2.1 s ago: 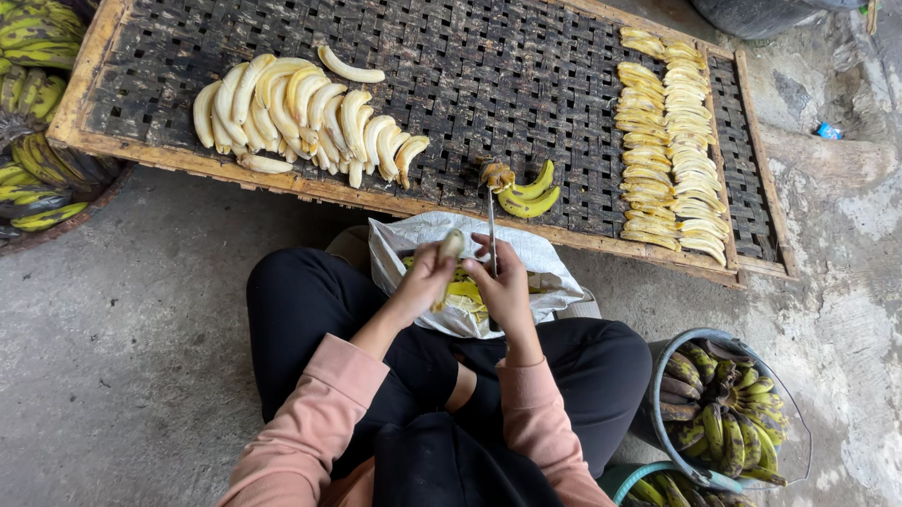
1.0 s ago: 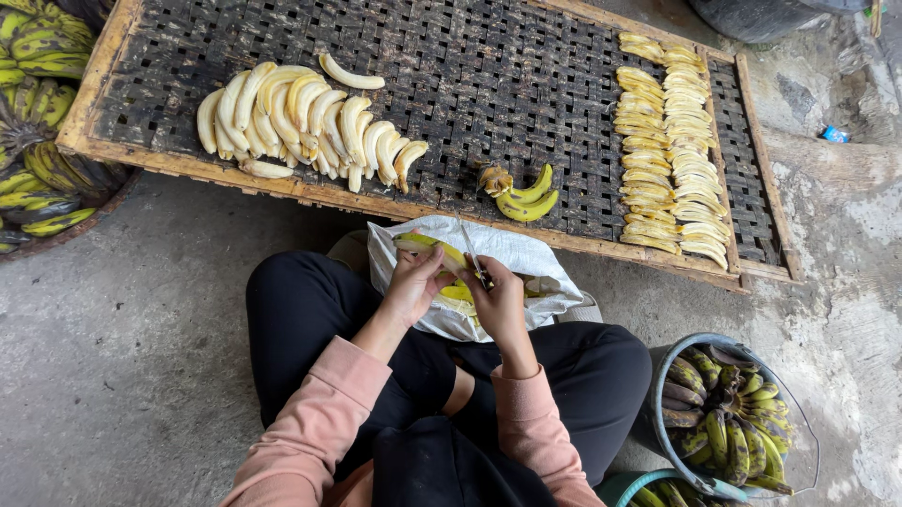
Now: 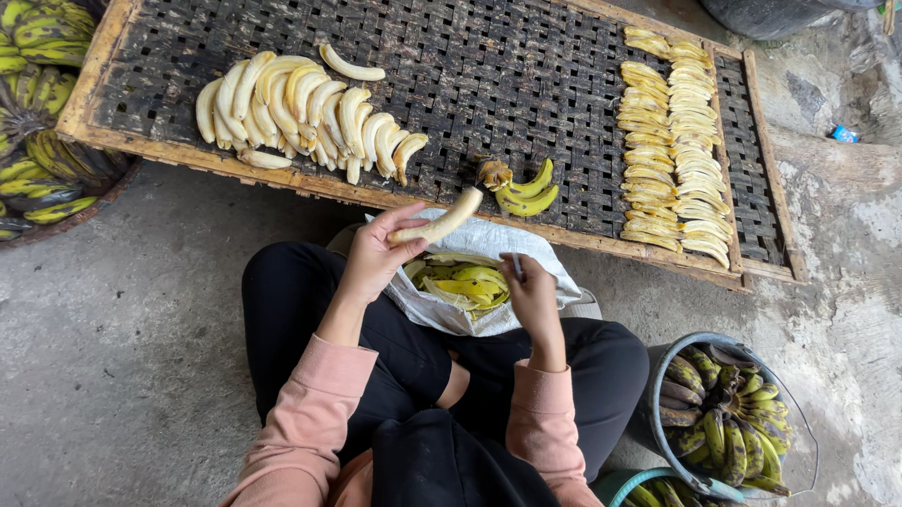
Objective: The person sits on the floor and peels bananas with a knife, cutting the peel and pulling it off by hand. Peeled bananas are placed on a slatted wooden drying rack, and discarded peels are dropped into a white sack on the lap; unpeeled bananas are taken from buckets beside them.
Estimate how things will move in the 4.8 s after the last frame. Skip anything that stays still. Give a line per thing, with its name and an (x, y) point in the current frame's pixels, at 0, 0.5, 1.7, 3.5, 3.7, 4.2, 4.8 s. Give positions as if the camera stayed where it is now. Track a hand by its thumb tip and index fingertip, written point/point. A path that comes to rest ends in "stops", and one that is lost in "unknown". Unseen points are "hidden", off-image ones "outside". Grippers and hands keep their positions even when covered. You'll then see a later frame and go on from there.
kitchen knife: (517, 268) (456, 277) hidden (584, 254) (591, 260) (589, 262) (522, 257)
single banana: (441, 224) (418, 227) (454, 268) hidden hidden hidden hidden
single banana: (527, 207) (527, 207) (527, 207) (527, 207) (524, 191) (517, 160) (462, 212)
left hand: (425, 242)/(420, 200) (379, 188)/(402, 177) (425, 214)/(451, 221) (455, 113)/(457, 95) (543, 222)/(553, 195) (514, 173)/(506, 147) (474, 232)/(484, 210)
right hand: (504, 264)/(508, 251) (465, 297)/(463, 252) (461, 288)/(458, 251) (577, 269)/(615, 246) (582, 275)/(623, 254) (582, 278)/(618, 259) (525, 267)/(537, 232)

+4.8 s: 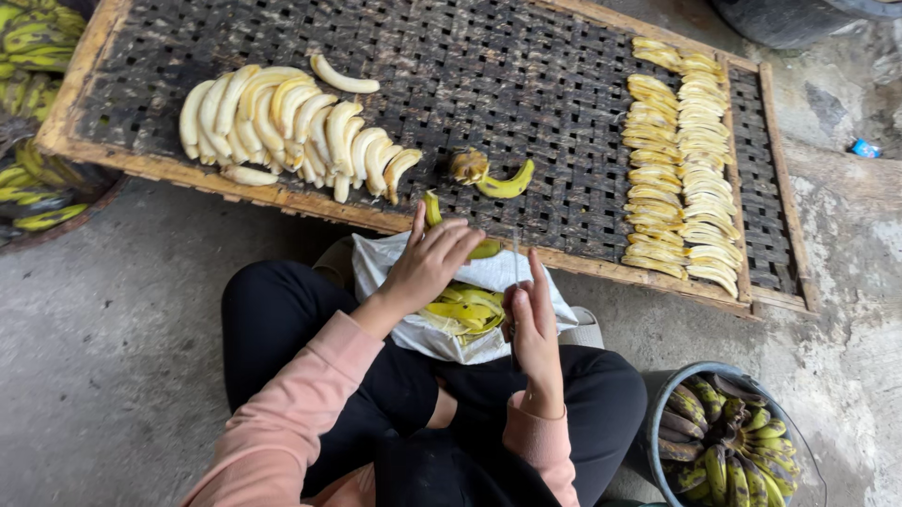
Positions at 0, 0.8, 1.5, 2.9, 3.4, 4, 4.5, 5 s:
kitchen knife: (516, 282) (459, 266) (463, 296) (470, 263) (474, 262) (518, 271) (487, 270) (441, 298)
single banana: (454, 234) (402, 247) (328, 225) (420, 258) (396, 248) (405, 242) (455, 259) (421, 278)
left hand: (467, 253)/(478, 232) (426, 276)/(435, 257) (308, 219)/(331, 192) (412, 245)/(431, 245) (403, 238)/(392, 217) (389, 234)/(400, 226) (456, 274)/(452, 253) (414, 235)/(435, 235)
right hand: (519, 293)/(532, 256) (463, 275)/(450, 267) (467, 285)/(459, 288) (444, 261)/(443, 260) (445, 283)/(458, 251) (498, 260)/(498, 275) (461, 287)/(469, 264) (443, 312)/(459, 271)

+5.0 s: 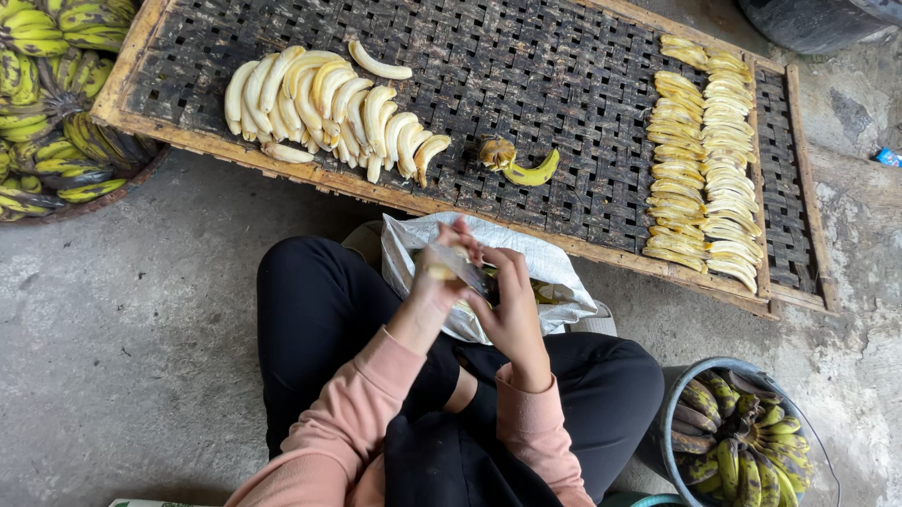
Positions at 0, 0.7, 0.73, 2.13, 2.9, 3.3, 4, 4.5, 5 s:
kitchen knife: (468, 276) (461, 285) (461, 284) (509, 230) (579, 256) (614, 275) (682, 357) (556, 240) (513, 244)
single banana: (445, 261) (441, 223) (441, 223) (373, 186) hidden hidden hidden hidden hidden
single banana: (534, 175) (534, 175) (534, 175) (534, 175) (534, 175) (541, 167) (467, 130) (436, 201) (404, 238)
brown banana crown stalk: (496, 154) (496, 154) (496, 154) (496, 154) (496, 154) (496, 154) (522, 152) (511, 223) (487, 248)
left hand: (439, 220)/(459, 221) (409, 159)/(442, 166) (411, 161)/(442, 170) (390, 169)/(389, 158) (397, 54)/(399, 37) (540, 190)/(543, 164) (457, 109)/(464, 90) (404, 172)/(437, 151) (387, 230)/(378, 216)
right hand: (469, 290)/(486, 251) (464, 301)/(463, 257) (464, 300)/(463, 256) (507, 255)/(538, 213) (570, 278)/(608, 247) (601, 289)/(636, 264) (589, 279)/(577, 201) (507, 244)/(529, 214) (476, 256)/(493, 250)

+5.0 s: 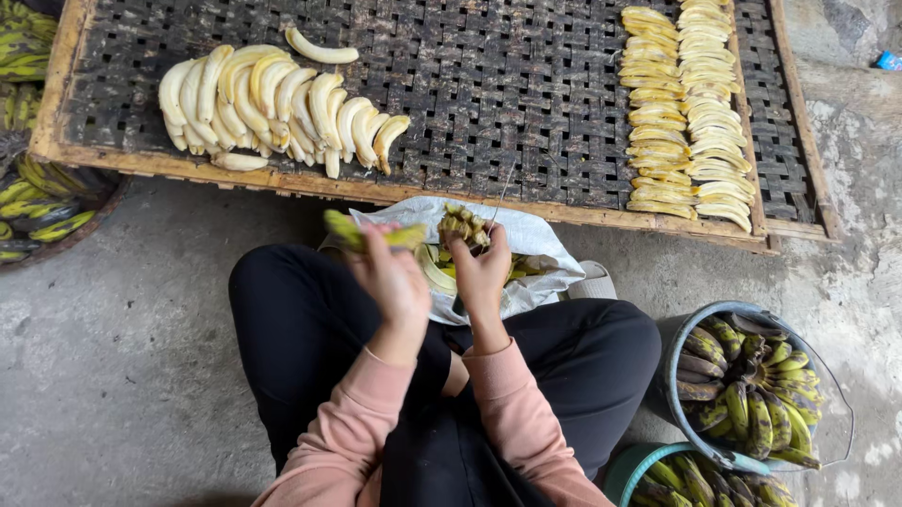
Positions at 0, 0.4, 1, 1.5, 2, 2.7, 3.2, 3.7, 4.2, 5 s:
kitchen knife: (493, 218) (458, 222) (450, 246) (454, 261) (480, 233) (490, 228) (524, 244) (465, 236) (486, 233) (479, 239)
single banana: (372, 234) (360, 207) (391, 223) (392, 259) (400, 257) (440, 247) (368, 222) (401, 235) (418, 254) (345, 214)
brown banana crown stalk: (464, 228) (403, 258) hidden hidden hidden hidden hidden hidden hidden hidden
left hand: (357, 226)/(347, 213) (379, 218)/(357, 193) (427, 253)/(435, 233) (394, 269)/(389, 232) (384, 230)/(399, 212) (429, 242)/(426, 220) (334, 212)/(349, 205) (390, 222)/(383, 211) (435, 281)/(436, 229) (306, 188)/(320, 168)
right hand: (457, 236)/(474, 227) (449, 238)/(466, 217) (456, 263)/(464, 227) (466, 239)/(440, 256) (447, 251)/(457, 224) (456, 229)/(454, 226) (484, 243)/(481, 239) (443, 256)/(446, 244) (492, 247)/(484, 232) (479, 256)/(481, 245)

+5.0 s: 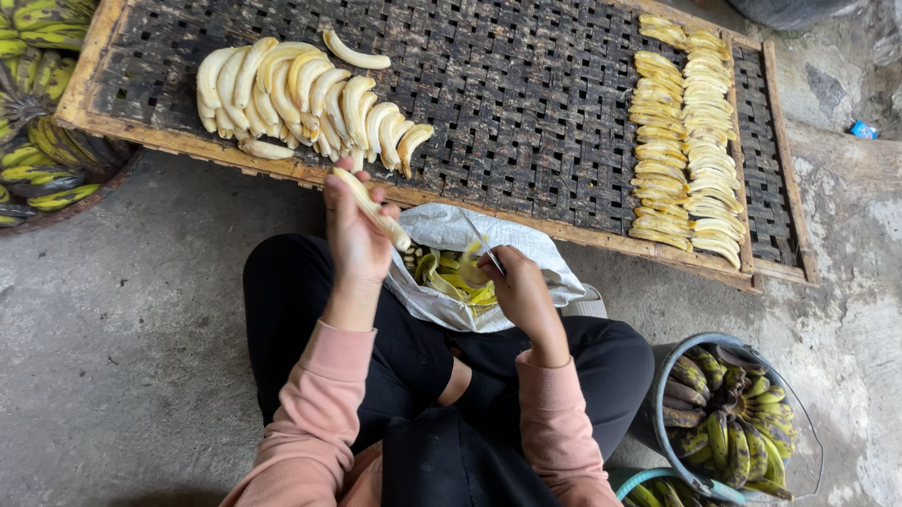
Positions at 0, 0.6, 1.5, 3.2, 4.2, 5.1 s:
kitchen knife: (488, 249) (449, 286) hidden outside outside outside
single banana: (371, 208) (423, 219) (449, 272) hidden hidden hidden
left hand: (331, 181)/(346, 164) (374, 175)/(408, 158) (413, 216)/(442, 221) (347, 51)/(352, 22) (673, 392)/(670, 385) (643, 440)/(646, 431)
right hand: (486, 265)/(489, 255) (462, 307)/(456, 259) (459, 288)/(456, 244) outside outside outside

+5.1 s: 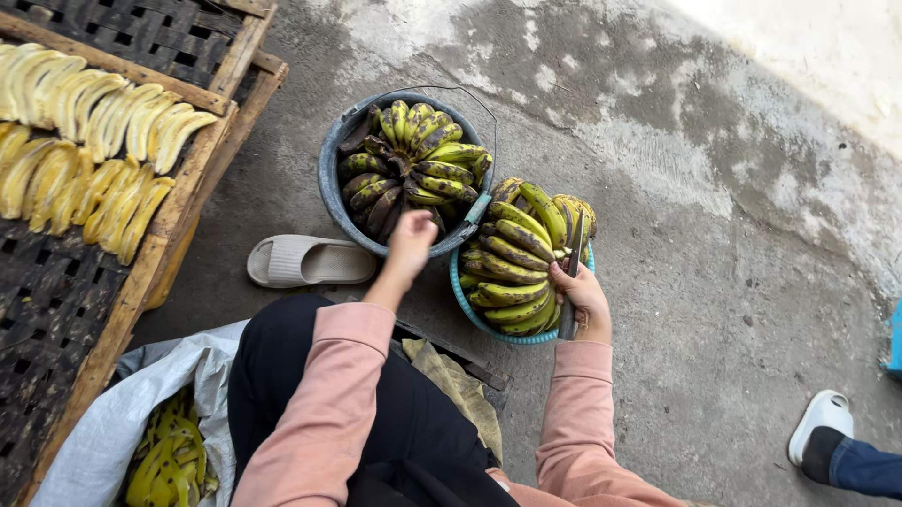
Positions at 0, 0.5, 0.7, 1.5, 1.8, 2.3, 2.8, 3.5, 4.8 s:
kitchen knife: (572, 275) (505, 239) (409, 243) (21, 370) (106, 382) (182, 276) (169, 258) (194, 314) (173, 282)
bunch of green bananas: (519, 261) (479, 256) (373, 259) outside outside stops
single banana: hidden hidden hidden (136, 482) (246, 442) (207, 506) outside outside outside
white sack of peels: (155, 430) (155, 430) (155, 430) (155, 430) (199, 427) (192, 420) (187, 442) (176, 442) (176, 453)
left hand: (438, 224)/(433, 213) (439, 231)/(411, 192) (364, 270)/(347, 208) (168, 471)/(115, 483) (246, 446)/(237, 434) (222, 468)/(225, 462) (248, 492)/(243, 484) outside outside
right hand: (551, 263)/(550, 263) (486, 264)/(491, 244) (417, 272)/(411, 239) (24, 369)/outside (152, 395)/(101, 364) (231, 277)/(213, 257) (208, 290)/(188, 244) (215, 341)/(220, 311) (217, 320)/(191, 282)

